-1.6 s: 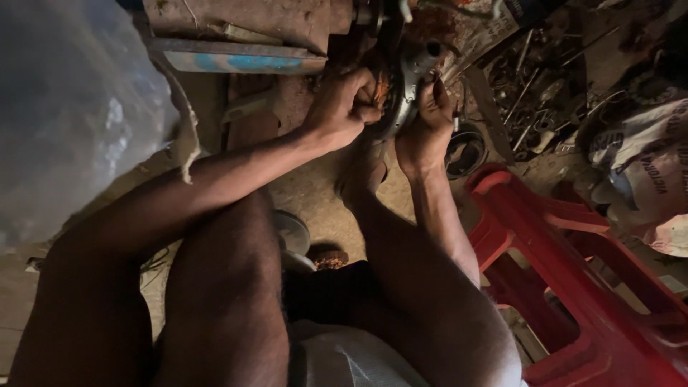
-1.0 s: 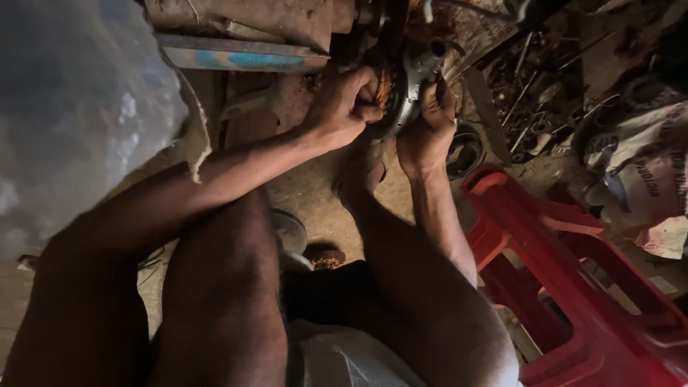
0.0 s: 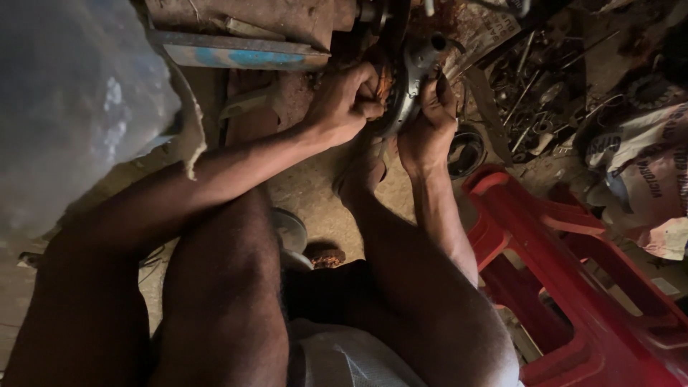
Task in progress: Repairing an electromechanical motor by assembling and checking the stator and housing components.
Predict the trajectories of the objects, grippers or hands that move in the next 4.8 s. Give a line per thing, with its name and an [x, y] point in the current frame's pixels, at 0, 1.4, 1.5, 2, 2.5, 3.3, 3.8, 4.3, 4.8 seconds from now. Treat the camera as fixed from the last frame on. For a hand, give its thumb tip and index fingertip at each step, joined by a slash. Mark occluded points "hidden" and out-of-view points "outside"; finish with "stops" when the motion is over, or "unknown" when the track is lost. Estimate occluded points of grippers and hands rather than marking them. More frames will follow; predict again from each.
left hand: [380, 109]/[372, 98] [379, 98]/[376, 85] [380, 98]/[378, 81] [384, 110]/[379, 96] [382, 114]/[381, 100] [385, 112]/[382, 98] [385, 109]/[381, 95] stops
right hand: [435, 82]/[421, 62] [417, 103]/[417, 75] [417, 105]/[418, 76] [423, 98]/[426, 68] [426, 97]/[425, 73] [428, 94]/[424, 74] [427, 93]/[425, 71] [426, 97]/[425, 70] [422, 96]/[424, 68]

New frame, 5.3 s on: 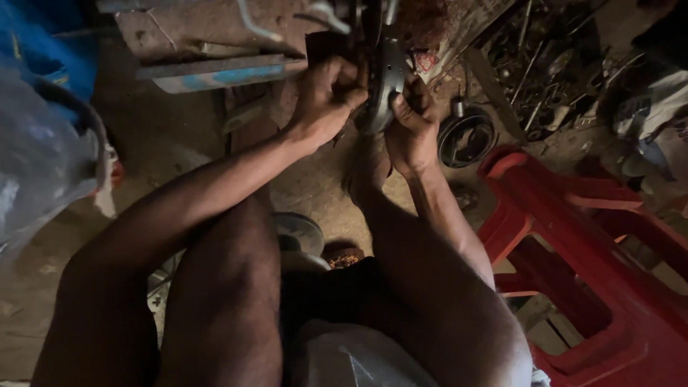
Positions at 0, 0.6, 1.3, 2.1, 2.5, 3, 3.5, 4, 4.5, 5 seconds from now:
right hand: [397, 95]/[396, 64] [400, 91]/[398, 68] [399, 87]/[396, 65] [410, 75]/[401, 63] [398, 73]/[395, 51] [395, 73]/[384, 55] [398, 70]/[385, 58] [404, 67]/[389, 50] [400, 66]/[386, 50] [399, 69]/[388, 52]

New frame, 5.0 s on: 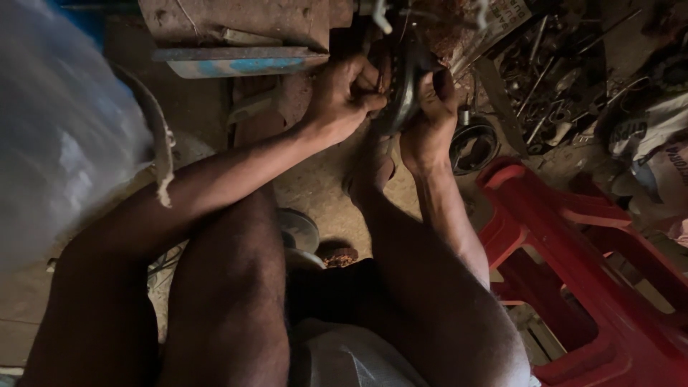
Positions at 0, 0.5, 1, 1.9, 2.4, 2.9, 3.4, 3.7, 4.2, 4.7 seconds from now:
right hand: [428, 77]/[415, 58] [433, 66]/[426, 46] [425, 97]/[429, 75] [429, 92]/[434, 66] [432, 87]/[434, 67] [431, 84]/[432, 67] [433, 81]/[433, 63] [433, 80]/[427, 66] [430, 76]/[430, 58] [428, 75]/[430, 54]

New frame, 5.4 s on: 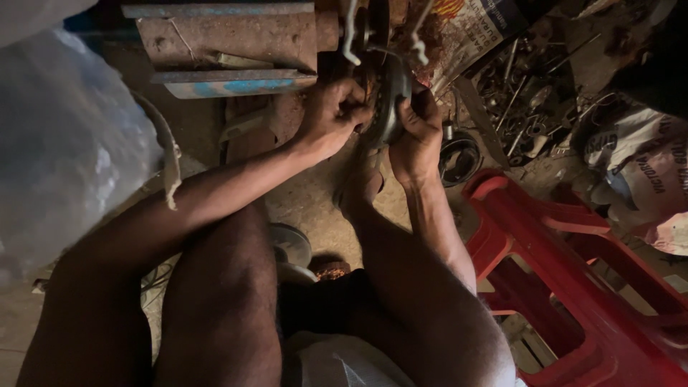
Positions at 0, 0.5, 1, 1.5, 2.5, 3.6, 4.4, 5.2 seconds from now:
left hand: [368, 112]/[362, 104] [369, 109]/[363, 99] [373, 108]/[369, 101] [370, 124]/[359, 114] [372, 122]/[360, 113] [367, 118]/[359, 110] [369, 112]/[361, 104] [371, 128]/[361, 114]
right hand: [404, 101]/[405, 80] [396, 105]/[402, 83] [414, 100]/[407, 94] [413, 104]/[413, 104] [412, 97]/[409, 95] [408, 95]/[400, 83] [408, 105]/[400, 93] [410, 104]/[405, 86]

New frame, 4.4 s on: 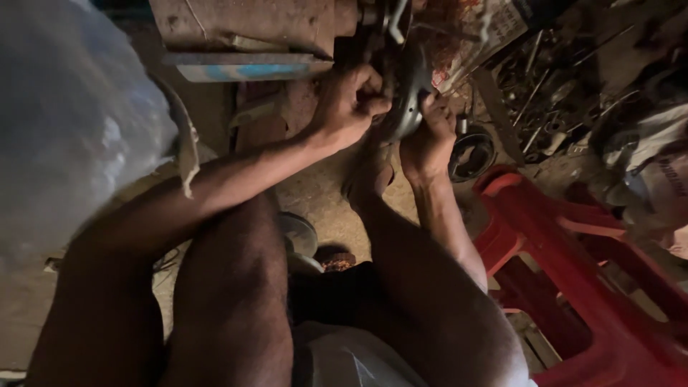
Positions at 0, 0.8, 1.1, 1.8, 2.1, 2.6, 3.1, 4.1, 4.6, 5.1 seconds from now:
left hand: [386, 103]/[378, 95] [387, 120]/[378, 106] [384, 115]/[378, 101] [382, 111]/[376, 101] [382, 114]/[375, 104] [382, 111]/[374, 100] [381, 111]/[375, 100] [380, 106]/[374, 97] [382, 104]/[375, 92] [382, 118]/[371, 99]

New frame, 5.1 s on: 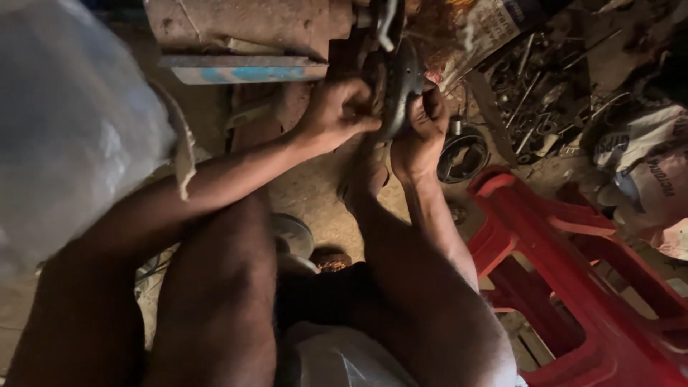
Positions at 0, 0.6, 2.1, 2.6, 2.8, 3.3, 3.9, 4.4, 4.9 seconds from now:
right hand: [421, 94]/[411, 81] [421, 94]/[414, 77] [415, 89]/[407, 73] [414, 87]/[408, 70] [414, 86]/[407, 70] [412, 87]/[404, 71] [410, 91]/[404, 73] [391, 110]/[407, 75] [365, 131]/[396, 88]

